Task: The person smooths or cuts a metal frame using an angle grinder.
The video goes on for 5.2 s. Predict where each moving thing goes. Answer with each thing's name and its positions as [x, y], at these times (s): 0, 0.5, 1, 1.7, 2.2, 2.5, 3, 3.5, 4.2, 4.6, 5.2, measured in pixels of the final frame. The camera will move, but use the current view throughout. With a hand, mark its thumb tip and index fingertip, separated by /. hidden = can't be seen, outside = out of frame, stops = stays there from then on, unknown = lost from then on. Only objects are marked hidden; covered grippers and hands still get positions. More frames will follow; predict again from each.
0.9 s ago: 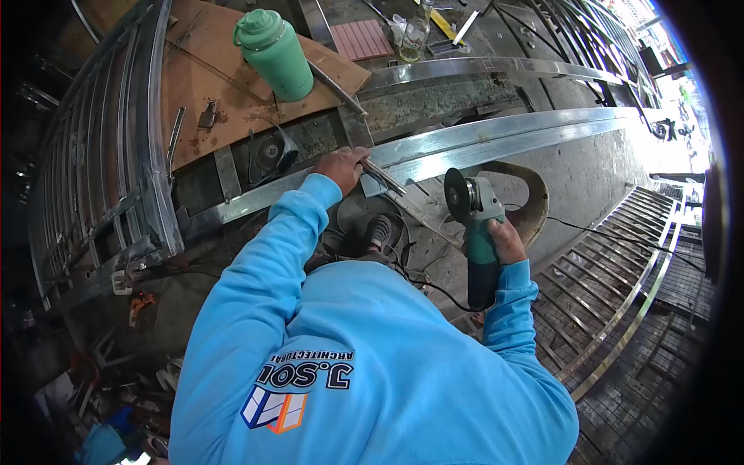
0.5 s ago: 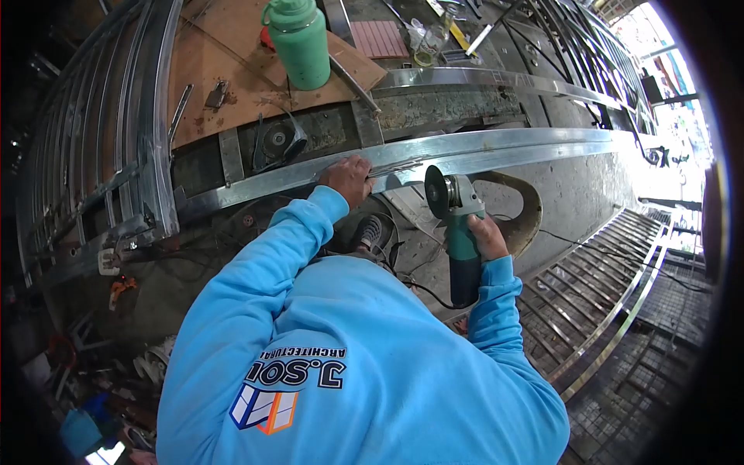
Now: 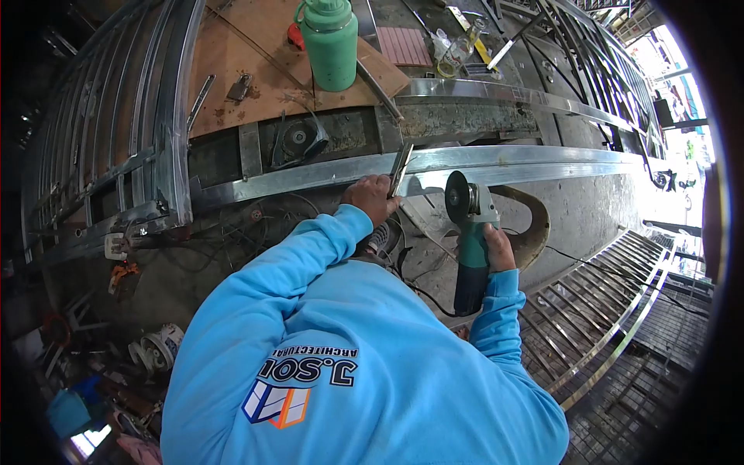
teal angle grinder: [472, 237] [488, 241] [500, 254] [482, 288] [481, 311] [482, 303] [483, 311] [491, 309] [497, 294] [504, 265] [507, 246]
short shiny metal tube: [400, 170] [407, 170] [403, 171] [403, 171] [403, 171] [403, 171] [403, 171] [403, 171] [402, 189] [404, 180] [400, 172]
long dark metal rod: [379, 90] [379, 90] [379, 90] [379, 90] [377, 92] [386, 89] [410, 78] [417, 87] [416, 102] [407, 98] [410, 100]
left hand: [399, 199]/[383, 186] [403, 180]/[381, 177] [254, 107]/[250, 108] [396, 97]/[384, 82] [395, 86]/[361, 69] [396, 89]/[376, 86] [418, 93]/[397, 87] [421, 102]/[405, 94] [420, 119]/[403, 112] [414, 119]/[395, 105] [419, 103]/[399, 96]
right hand: [490, 225]/[469, 219] [509, 233]/[491, 229] [526, 246]/[502, 240] [507, 290]/[486, 275] [504, 317]/[484, 301] [505, 307]/[486, 291] [503, 313]/[486, 297] [513, 308]/[492, 293] [518, 296]/[498, 281] [526, 266]/[504, 255] [528, 244]/[510, 232]

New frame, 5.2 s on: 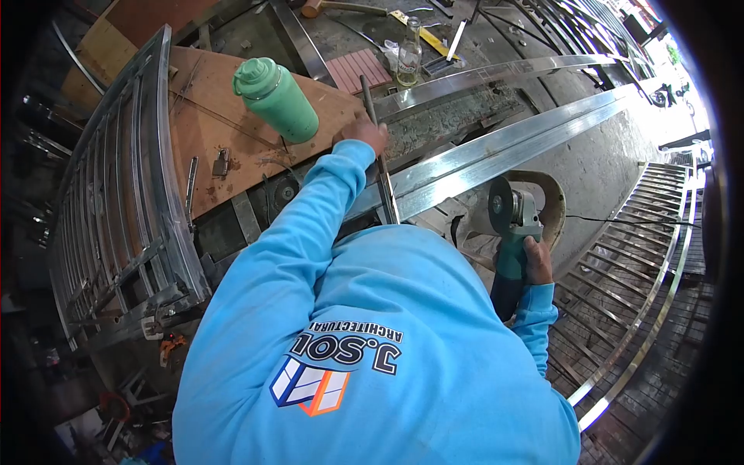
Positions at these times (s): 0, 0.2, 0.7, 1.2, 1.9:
teal angle grinder: [511, 245] [510, 252] [464, 285] [433, 281] [428, 277]
long dark metal rod: [374, 126] [376, 129] [378, 136] [380, 140] [384, 141]
left hand: [384, 126]/[364, 125] [393, 123]/[386, 112] [396, 120]/[391, 117] stops
right hand: [530, 239]/[513, 227] [530, 246]/[514, 235] [477, 276]/[467, 267] [439, 269]/[435, 262] [433, 265]/[431, 261]

